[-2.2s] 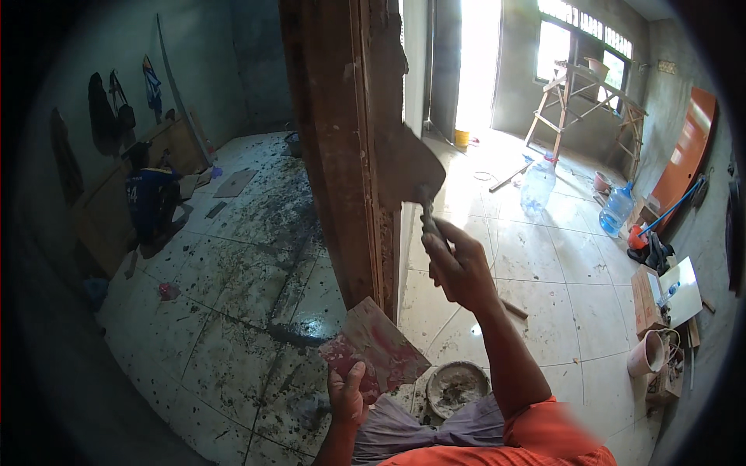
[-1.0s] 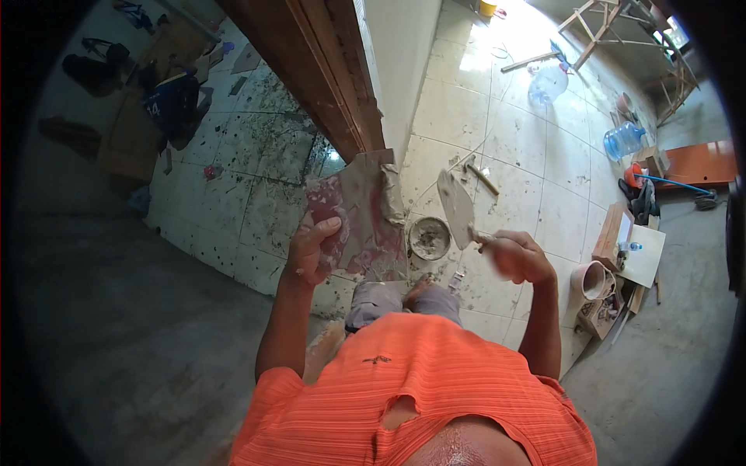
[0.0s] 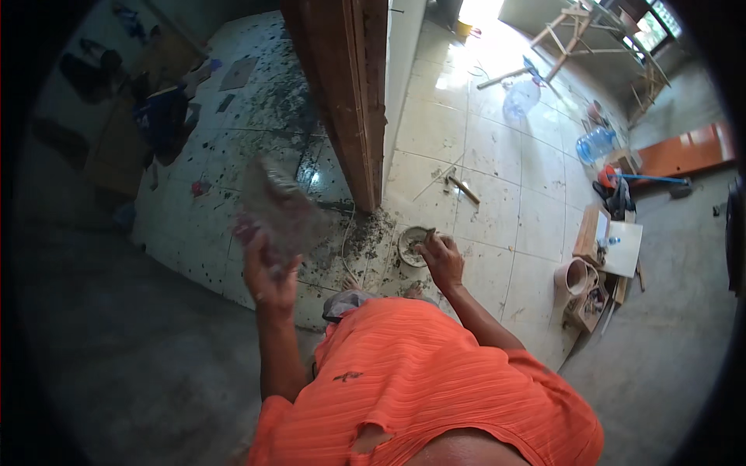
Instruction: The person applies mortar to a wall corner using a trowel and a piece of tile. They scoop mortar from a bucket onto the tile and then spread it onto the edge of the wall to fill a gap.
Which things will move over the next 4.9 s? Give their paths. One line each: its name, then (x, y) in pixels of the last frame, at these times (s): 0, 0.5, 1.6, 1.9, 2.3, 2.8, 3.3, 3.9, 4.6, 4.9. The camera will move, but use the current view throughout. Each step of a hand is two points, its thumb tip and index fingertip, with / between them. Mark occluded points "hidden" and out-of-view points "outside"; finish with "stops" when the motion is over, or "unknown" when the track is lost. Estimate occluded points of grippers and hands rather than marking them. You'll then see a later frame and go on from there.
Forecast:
metal mortar trowel: (429, 234) (377, 171) (360, 126) (323, 180) (382, 157) (385, 142) (399, 115) (390, 111) (393, 98) (393, 105)
red mortar-smeared tile piece: (280, 217) (217, 200) (258, 198) (282, 204) (253, 164) (284, 143) (290, 185) (304, 209) (287, 176) (295, 174)
left hand: (292, 248)/(272, 228) (200, 214)/(202, 205) (238, 214)/(236, 202) (259, 203)/(263, 192) (239, 181)/(236, 167) (274, 174)/(270, 152) (282, 205)/(278, 193) (296, 230)/(289, 219) (279, 198)/(273, 186) (285, 194)/(279, 183)
right hand: (418, 247)/(429, 230) (355, 194)/(372, 190) (368, 177)/(364, 169) (381, 183)/(371, 200) (409, 205)/(404, 194) (420, 154)/(418, 135) (408, 153)/(414, 145) (401, 141)/(395, 135) (397, 129)/(392, 133) (396, 136)/(394, 142)

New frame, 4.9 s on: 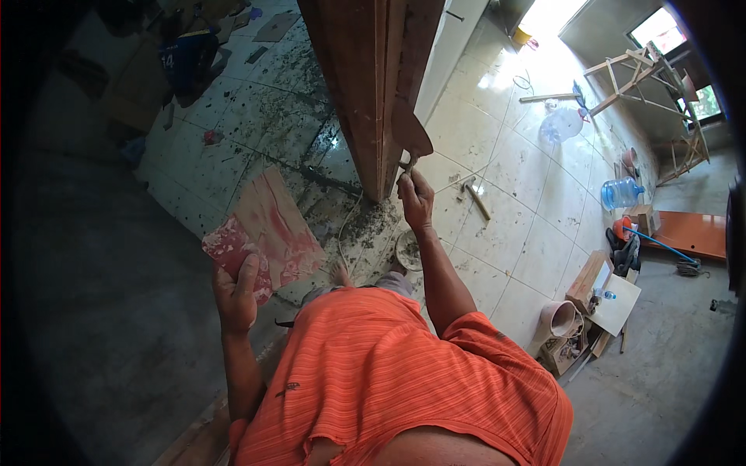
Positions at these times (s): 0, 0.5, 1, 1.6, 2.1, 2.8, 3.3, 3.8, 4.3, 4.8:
metal mortar trowel: (411, 137) (423, 177) (422, 148) (430, 190) (420, 220) (422, 163) (354, 231) (367, 238) (345, 213) (377, 207)
red mortar-smeared tile piece: (265, 233) (278, 237) (298, 232) (306, 251) (266, 270) (260, 275) (293, 280) (226, 250) (196, 240) (281, 234)
left hand: (249, 259)/(244, 242) (261, 259)/(257, 241) (282, 258)/(275, 238) (289, 266)/(281, 246) (247, 287)/(242, 269) (246, 289)/(240, 273) (264, 284)/(266, 265) (208, 263)/(208, 244) (210, 293)/(189, 264) (275, 273)/(268, 254)
right hand: (405, 177)/(401, 183) (420, 211)/(417, 216) (414, 182)/(410, 185) (433, 222)/(434, 221) (431, 247)/(438, 242) (435, 182)/(440, 173) (405, 254)/(393, 269) (398, 274)/(401, 275) (380, 263)/(388, 252) (399, 260)/(405, 244)

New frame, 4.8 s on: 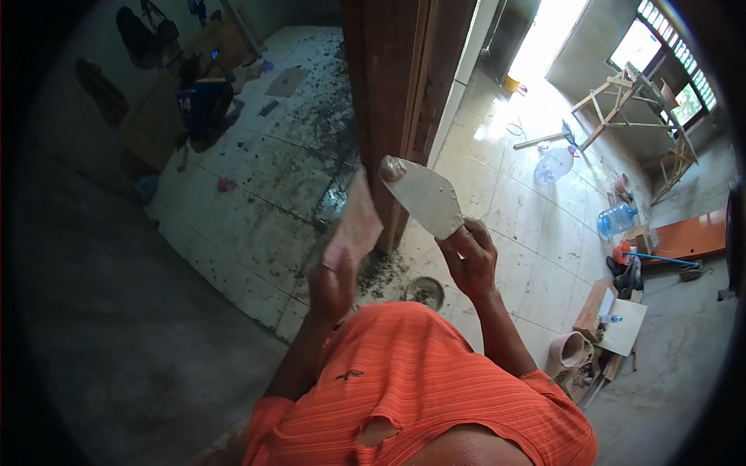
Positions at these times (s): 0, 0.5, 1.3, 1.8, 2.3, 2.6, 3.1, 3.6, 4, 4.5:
metal mortar trowel: (428, 202) (444, 167) (449, 172) (431, 165) (443, 190) (470, 239) (489, 274) (460, 258) (445, 260) (450, 264)
red mortar-smeared tile piece: (354, 224) (328, 241) (317, 234) (285, 245) (330, 233) (368, 243) (439, 253) (425, 256) (420, 259) (427, 260)
left hand: (347, 254)/(342, 240) (328, 261)/(316, 253) (314, 251)/(301, 243) (282, 262)/(268, 251) (329, 246)/(310, 236) (368, 249)/(354, 245) (440, 252)/(433, 251) (427, 254)/(420, 253) (421, 257)/(416, 258) (427, 258)/(423, 258)
right hand: (444, 239)/(449, 225) (462, 203)/(466, 201) (455, 211)/(448, 212) (433, 198)/(427, 196) (449, 215)/(446, 213) (477, 257)/(475, 258) (489, 283)/(486, 288) (461, 264)/(460, 270) (447, 265)/(447, 268) (455, 270)/(456, 274)

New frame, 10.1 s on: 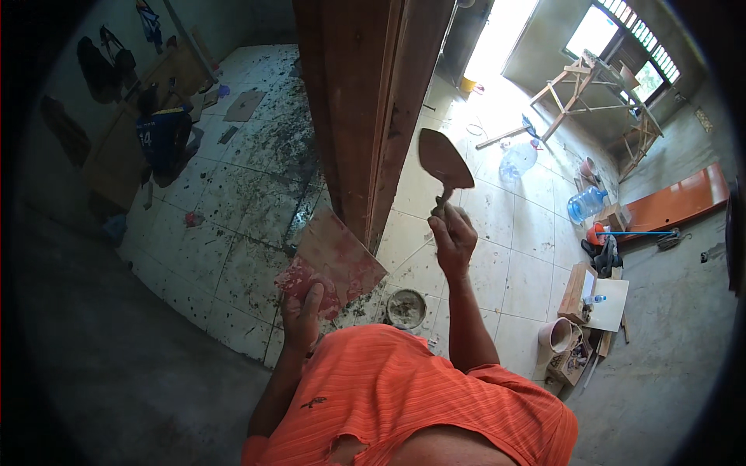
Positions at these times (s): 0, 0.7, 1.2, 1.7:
metal mortar trowel: (445, 168) (456, 164) (422, 187) (429, 172)
left hand: (315, 287)/(320, 281) (322, 283)/(326, 278) (307, 287)/(306, 275) (309, 285)/(311, 275)

